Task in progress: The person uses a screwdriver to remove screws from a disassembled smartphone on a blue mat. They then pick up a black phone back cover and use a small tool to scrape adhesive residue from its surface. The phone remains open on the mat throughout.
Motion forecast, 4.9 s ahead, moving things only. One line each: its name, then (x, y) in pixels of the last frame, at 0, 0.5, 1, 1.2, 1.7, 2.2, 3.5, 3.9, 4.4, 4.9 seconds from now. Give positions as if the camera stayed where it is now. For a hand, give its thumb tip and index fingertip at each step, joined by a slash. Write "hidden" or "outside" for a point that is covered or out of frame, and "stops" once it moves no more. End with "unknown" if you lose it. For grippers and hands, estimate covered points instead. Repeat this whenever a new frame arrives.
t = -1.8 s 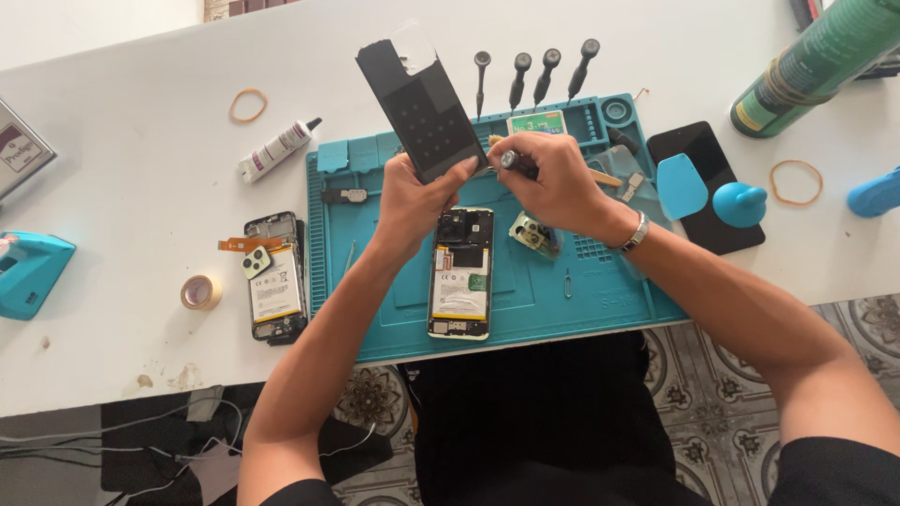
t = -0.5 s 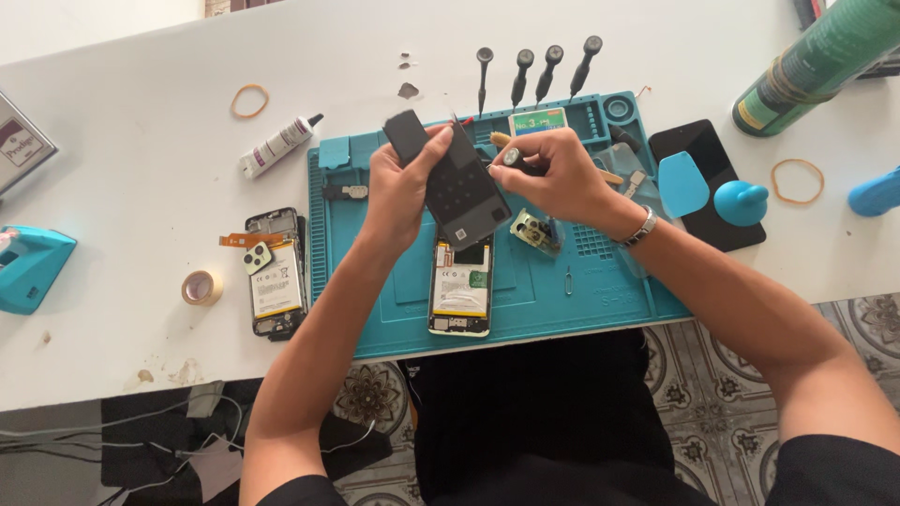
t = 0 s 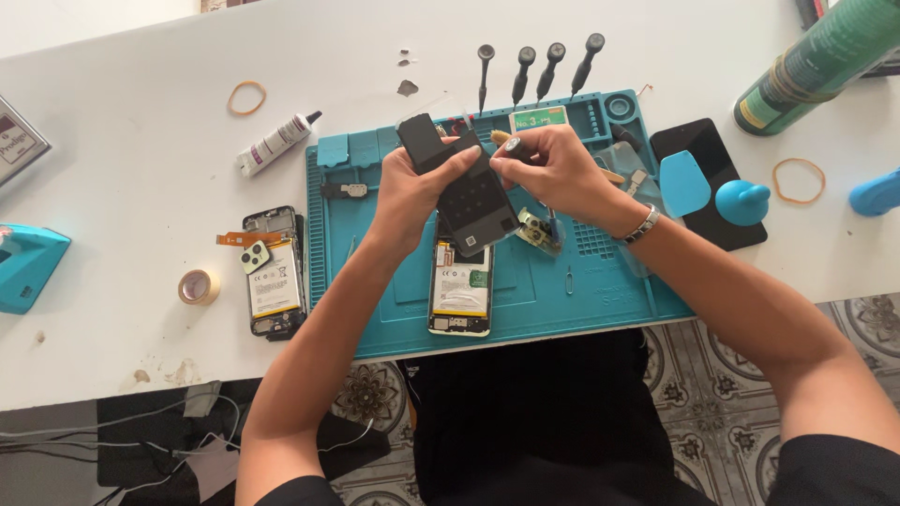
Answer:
black phone back cover: (458, 179) (458, 178) (459, 178) (459, 177) (459, 178) (452, 172) (457, 173) (443, 166) (456, 171) (458, 167)
small dark-handled scraping tool: (519, 149) (519, 151) (518, 151) (519, 150) (517, 151) (516, 152) (523, 161) (528, 162) (516, 170) (511, 173)
left hand: (468, 154)/(468, 145) (475, 160)/(469, 149) (475, 159)/(470, 149) (475, 160)/(471, 149) (474, 160)/(469, 148) (469, 156)/(464, 144) (477, 158)/(462, 152) (459, 147)/(449, 142) (475, 157)/(471, 154) (476, 157)/(474, 151)
right hand: (498, 164)/(500, 176) (500, 168)/(497, 170) (501, 169)/(495, 173) (502, 168)/(496, 173) (502, 166)/(495, 172) (492, 164)/(488, 162) (501, 166)/(497, 156) (502, 163)/(497, 146) (501, 173)/(495, 157) (515, 174)/(510, 157)

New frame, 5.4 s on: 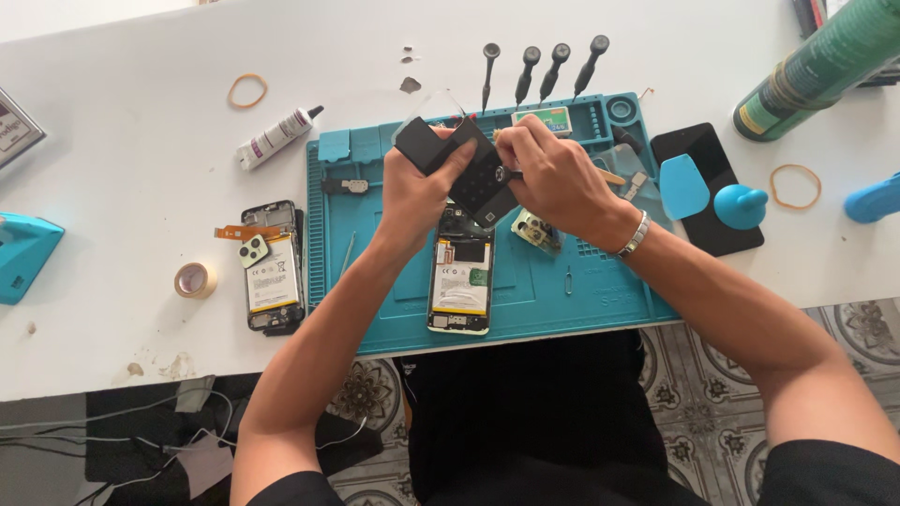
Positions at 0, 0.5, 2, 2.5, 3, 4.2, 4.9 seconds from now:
black phone back cover: (458, 163) (456, 164) (447, 160) (441, 156) (434, 152) (399, 138) (378, 130)
small dark-handled scraping tool: (508, 176) (506, 178) (510, 192) (512, 195) (511, 198) (505, 208) (504, 215)
left hand: (472, 148)/(469, 143) (469, 145)/(464, 141) (462, 139)/(460, 131) (453, 134)/(452, 128) (443, 127)/(442, 121) (405, 111)/(401, 103) (381, 99)/(376, 93)
right hand: (516, 173)/(508, 149) (512, 173)/(509, 150) (520, 181)/(497, 161) (524, 184)/(500, 168) (521, 186)/(499, 173) (514, 201)/(493, 184) (516, 199)/(494, 192)

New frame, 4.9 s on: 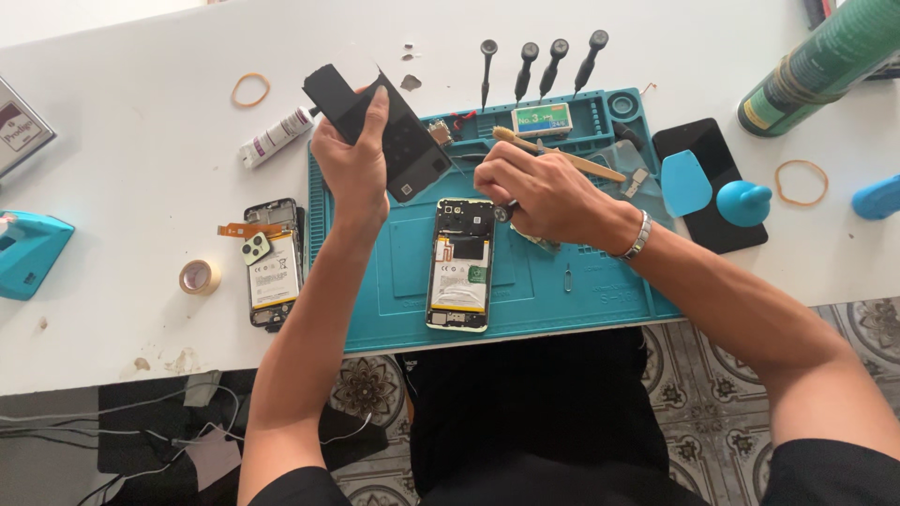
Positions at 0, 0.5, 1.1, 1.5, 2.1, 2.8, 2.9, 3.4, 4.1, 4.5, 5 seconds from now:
black phone back cover: (378, 128) (356, 121) (339, 119) (331, 114) (367, 124) (391, 130) (412, 141) (398, 131) (396, 130) (385, 127) (370, 121)
small dark-handled scraping tool: (505, 212) (506, 212) (507, 213) (506, 204) (530, 183) (519, 187) (513, 191) (518, 173) (510, 212) stops
left hand: (381, 97)/(376, 90) (353, 88)/(346, 81) (332, 83)/(329, 77) (322, 79)/(323, 74) (364, 92)/(358, 84) (398, 103)/(394, 95) (425, 119)/(421, 111) (405, 105)/(403, 97) (402, 102)/(402, 96) (389, 96)/(389, 92) (369, 91)/(367, 85)
right hand: (517, 196)/(494, 190) (518, 199)/(496, 190) (517, 200)/(495, 191) (519, 194)/(496, 185) (490, 176)/(522, 170) (479, 188)/(477, 142) (475, 198)/(473, 141) (485, 174)/(485, 167) (499, 206)/(491, 204) (491, 207)/(489, 203) (488, 209)/(488, 204)

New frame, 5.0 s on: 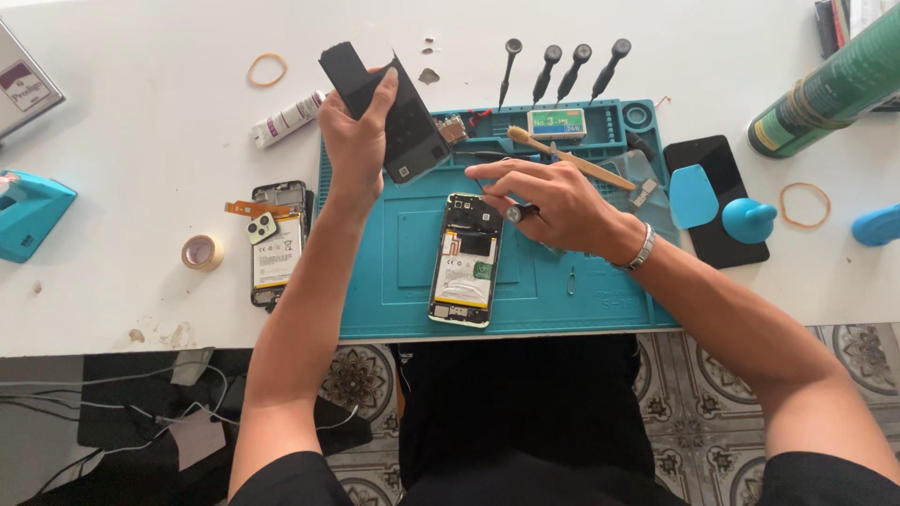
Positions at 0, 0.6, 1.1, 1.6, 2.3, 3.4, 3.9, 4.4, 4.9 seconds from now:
black phone back cover: (387, 110) (377, 107) (380, 107) (365, 103) (416, 122) (406, 118) (399, 115) (414, 122) (412, 121)
small dark-handled scraping tool: (520, 212) (523, 215) (523, 204) (531, 180) (524, 189) (519, 194) (519, 195) (519, 181) (515, 179)
left hand: (389, 80)/(387, 74) (380, 74)/(378, 70) (382, 75)/(381, 71) (355, 65)/(358, 65) (418, 93)/(418, 86) (404, 85)/(406, 83) (398, 84)/(399, 79) (418, 93)/(420, 89) (415, 92)/(417, 89)
right hand: (497, 206)/(498, 202) (506, 204)/(500, 202) (513, 195)/(505, 196) (507, 169)/(512, 167) (490, 189)/(494, 159) (520, 188)/(505, 178) (489, 187)/(509, 171) (520, 184)/(500, 172) (510, 187)/(501, 176)

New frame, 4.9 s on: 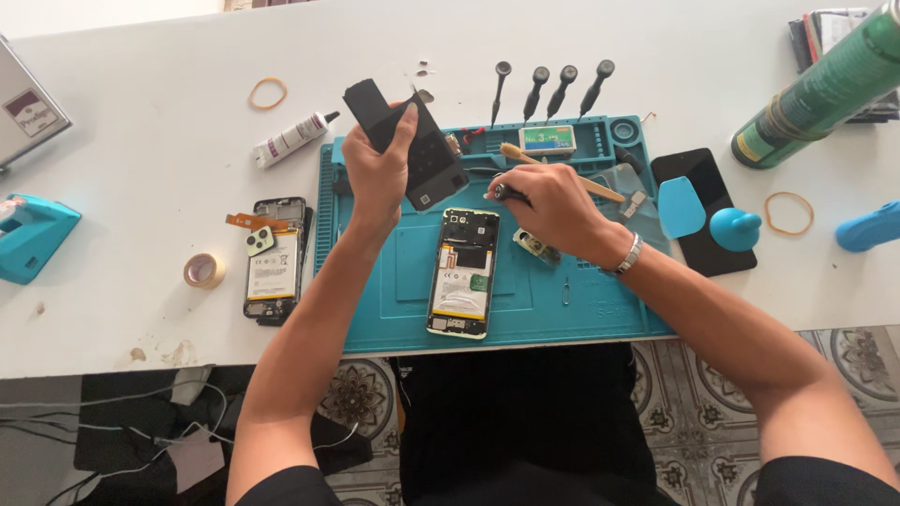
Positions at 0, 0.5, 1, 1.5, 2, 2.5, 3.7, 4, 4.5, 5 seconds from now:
black phone back cover: (408, 141) (413, 143) (423, 147) (426, 152) (420, 147) (427, 150) (420, 144) (388, 131) (422, 147) (420, 145)
small dark-handled scraping tool: (509, 194) (518, 190) (511, 196) (500, 208) (506, 206) (499, 212) (515, 221) (513, 228) (511, 202) (514, 198)
left hand: (410, 113)/(412, 109) (417, 115)/(418, 112) (429, 120)/(431, 117) (432, 123)/(434, 121) (423, 119)/(425, 115) (432, 121)/(443, 125) (418, 114)/(422, 111) (385, 101)/(388, 98) (426, 120)/(428, 118) (425, 118)/(426, 115)
right hand: (504, 202)/(495, 192) (493, 199)/(517, 187) (498, 201)/(482, 179) (505, 204)/(489, 193) (506, 200)/(487, 183) (497, 192)/(490, 188) (514, 211)/(502, 188) (508, 208)/(497, 197) (494, 197)/(505, 186) (493, 190)/(490, 180)

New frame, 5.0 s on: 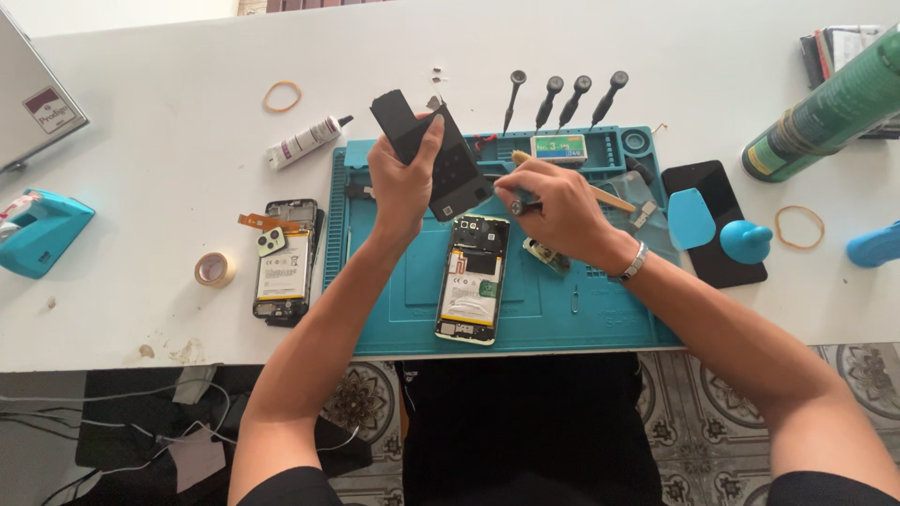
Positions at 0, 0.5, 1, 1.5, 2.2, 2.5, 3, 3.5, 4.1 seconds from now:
black phone back cover: (432, 152) (436, 153) (437, 149) (442, 149) (439, 148) (438, 147) (409, 137) (462, 169) (466, 172)
small dark-handled scraping tool: (525, 207) (530, 197) (546, 176) (540, 178) (541, 178) (539, 179) (547, 175) (561, 171) (558, 178)
left hand: (438, 125)/(439, 122) (443, 127)/(444, 139) (438, 123)/(442, 133) (446, 128)/(448, 142) (439, 123)/(444, 131) (436, 122)/(441, 134) (407, 107)/(411, 110) (475, 149)/(476, 146) (473, 151)/(477, 155)
right hand: (504, 198)/(501, 188) (506, 192)/(507, 186) (516, 172)/(513, 167) (515, 179)/(516, 173) (515, 177)/(516, 171) (517, 177)/(518, 169) (523, 171)/(524, 176) (533, 174)/(521, 186) (535, 185)/(519, 194)

